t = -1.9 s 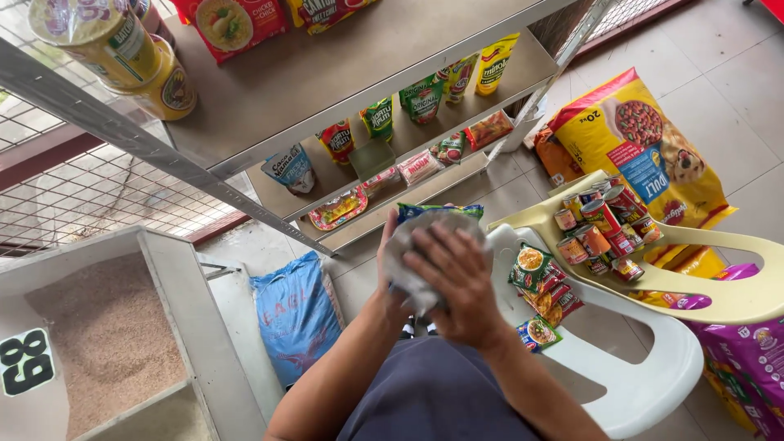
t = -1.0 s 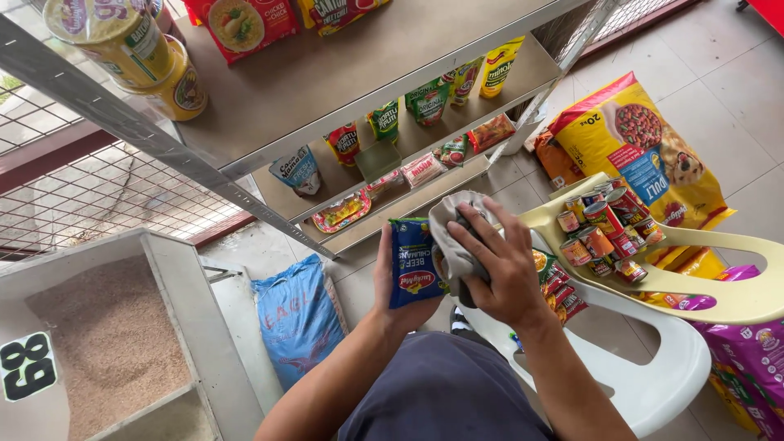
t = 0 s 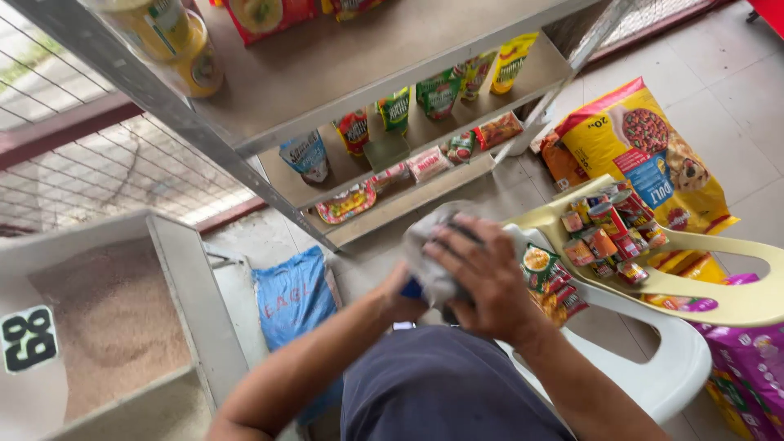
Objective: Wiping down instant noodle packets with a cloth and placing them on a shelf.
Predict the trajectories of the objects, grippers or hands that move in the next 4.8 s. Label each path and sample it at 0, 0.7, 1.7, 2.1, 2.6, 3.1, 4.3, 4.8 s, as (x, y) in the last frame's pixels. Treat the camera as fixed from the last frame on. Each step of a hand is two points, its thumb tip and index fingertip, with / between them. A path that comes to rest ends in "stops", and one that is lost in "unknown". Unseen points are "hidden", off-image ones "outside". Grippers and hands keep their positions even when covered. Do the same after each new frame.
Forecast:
blue instant noodle packet: (413, 288) (440, 274) (431, 249) (437, 260) (438, 241) (388, 260) (415, 248) (441, 237)
grey cloth: (439, 255) (472, 249) (475, 267) (473, 254) (484, 203) (428, 220) (451, 216) (467, 219)
left hand: (437, 238)/(468, 237) (419, 244)/(458, 233) (384, 226)/(445, 202) (409, 224)/(467, 210) (391, 215)/(442, 195) (358, 221)/(403, 197) (398, 218)/(446, 207) (411, 219)/(437, 186)
right hand: (444, 288)/(432, 245) (456, 288)/(447, 245) (472, 288)/(474, 241) (462, 272)/(470, 227) (303, 415)/(327, 408) (361, 397)/(328, 375) (447, 244)/(470, 193) (463, 232)/(472, 194)

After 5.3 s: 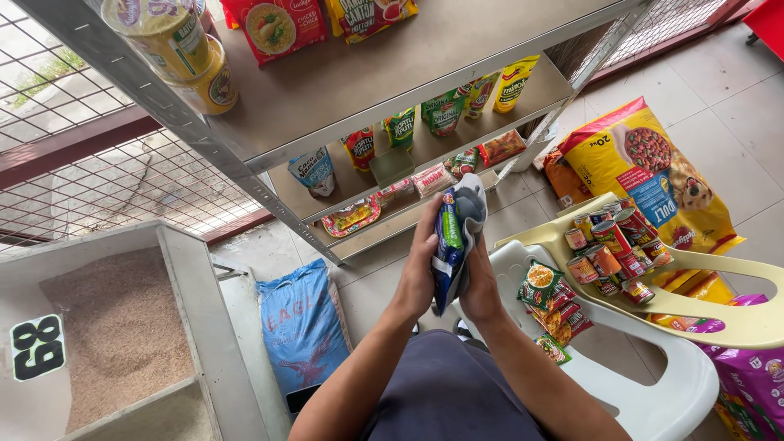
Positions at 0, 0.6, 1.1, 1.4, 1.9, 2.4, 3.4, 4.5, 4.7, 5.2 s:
blue instant noodle packet: (447, 249) (438, 257) (394, 250) (385, 255) (394, 222) (389, 216) (393, 200) (408, 269) (433, 202) (441, 255)
grey cloth: (469, 220) (460, 234) (462, 240) (446, 242) (380, 285) (380, 282) (405, 262) (450, 237) (451, 259) (498, 227)
left hand: (429, 234)/(438, 194) (436, 246)/(402, 206) (374, 260)/(378, 239) (341, 259)/(380, 237) (338, 245)/(387, 236) (342, 245)/(388, 230) (350, 251)/(386, 220) (373, 230)/(430, 200) (386, 220)/(452, 200) (444, 219)/(471, 205)
right hand: (470, 240)/(460, 211) (470, 238)/(439, 231) (483, 232)/(452, 221) (452, 242)/(448, 217) (385, 318)/(376, 278) (385, 319)/(372, 274) (418, 296)/(396, 254) (450, 262)/(438, 221) (461, 289)/(444, 252) (490, 248)/(491, 210)

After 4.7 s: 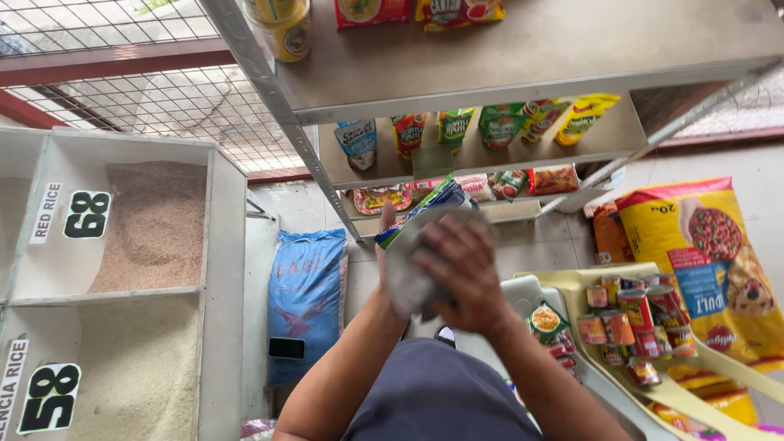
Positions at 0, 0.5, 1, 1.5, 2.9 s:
blue instant noodle packet: (431, 202) (432, 258) (437, 267) (478, 234) (550, 298)
grey cloth: (426, 260) (482, 245) (482, 244) (417, 264) (596, 305)
left hand: (383, 204)/(449, 205) (446, 224)/(478, 221) (439, 216)/(484, 225) (428, 219)/(447, 234) (537, 256)/(582, 264)
right hand: (427, 291)/(421, 250) (469, 263)/(480, 225) (478, 248)/(496, 212) (398, 294)/(401, 252) (602, 312)/(617, 280)

